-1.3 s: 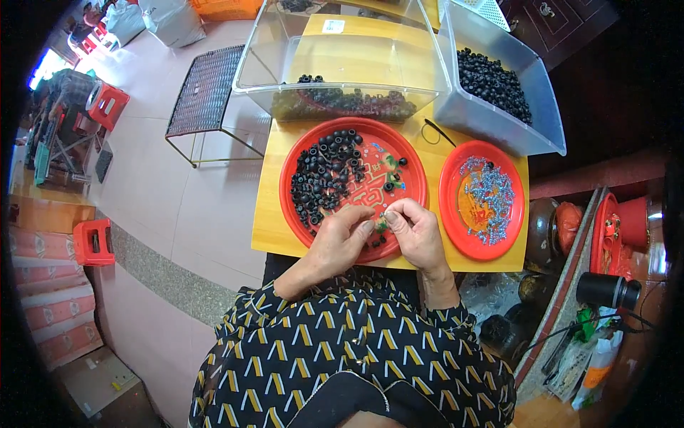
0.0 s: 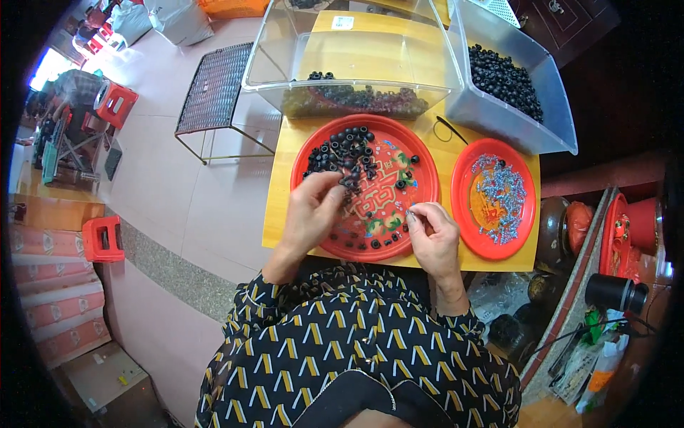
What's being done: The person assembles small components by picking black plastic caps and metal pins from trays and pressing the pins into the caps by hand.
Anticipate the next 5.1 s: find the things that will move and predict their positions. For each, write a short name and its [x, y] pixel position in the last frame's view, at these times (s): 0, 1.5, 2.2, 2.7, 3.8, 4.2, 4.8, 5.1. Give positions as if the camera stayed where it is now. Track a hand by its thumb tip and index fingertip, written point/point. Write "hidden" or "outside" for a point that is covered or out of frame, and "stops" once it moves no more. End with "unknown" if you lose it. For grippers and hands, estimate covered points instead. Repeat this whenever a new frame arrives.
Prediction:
black plastic cap: hidden [363, 230] [339, 225] [333, 222] [348, 230] [349, 246] [349, 255] [352, 243]
small metal pin: [410, 214] [366, 218] hidden hidden hidden hidden hidden hidden
left hand: [340, 190]/[341, 180] [358, 238]/[360, 225] [341, 229]/[344, 221] [328, 226]/[333, 217] [341, 233]/[348, 222] [344, 249]/[348, 235] [348, 259]/[354, 245] [351, 250]/[355, 233]
right hand: [412, 216]/[413, 210] [376, 231]/[370, 220] [353, 244]/[343, 221] [368, 193]/[364, 185] [358, 234]/[356, 226] [356, 243]/[349, 237] [356, 252]/[354, 251] [359, 242]/[354, 243]

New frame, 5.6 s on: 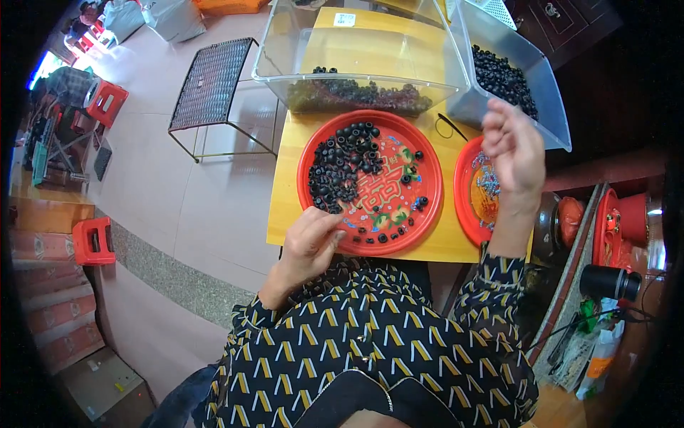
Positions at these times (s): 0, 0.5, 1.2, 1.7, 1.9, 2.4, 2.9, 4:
left hand: [342, 232]/[341, 217] [363, 204]/[367, 193] [399, 206]/[404, 194] [367, 252]/[371, 236] [358, 249]/[360, 237] [366, 236]/[358, 228] [350, 227]/[351, 232] [335, 233]/[340, 223]
right hand: [513, 110]/[492, 104] [434, 194]/[435, 187] [421, 200]/[421, 197] [371, 235]/[372, 245] [362, 234]/[363, 250] [366, 225]/[363, 243] [358, 228]/[367, 237] [378, 226]/[379, 221]

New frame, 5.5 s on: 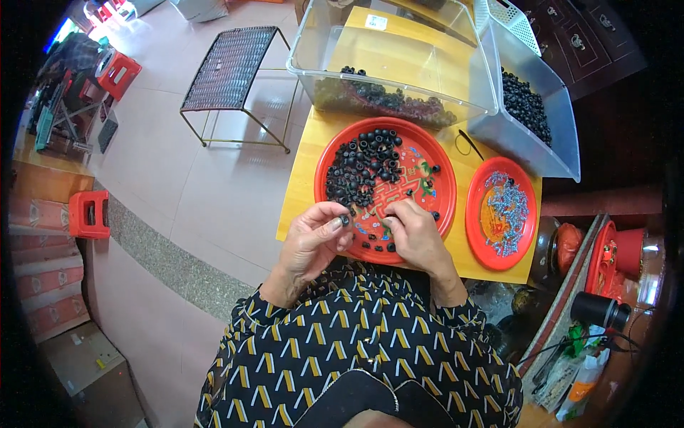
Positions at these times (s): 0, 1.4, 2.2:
black plastic cap: [345, 220] [365, 237] [371, 251]
left hand: [337, 223]/[343, 211] [361, 241]/[365, 226] [371, 254]/[372, 243]
right hand: [389, 221]/[389, 213] [383, 236]/[380, 232] [382, 247]/[368, 245]

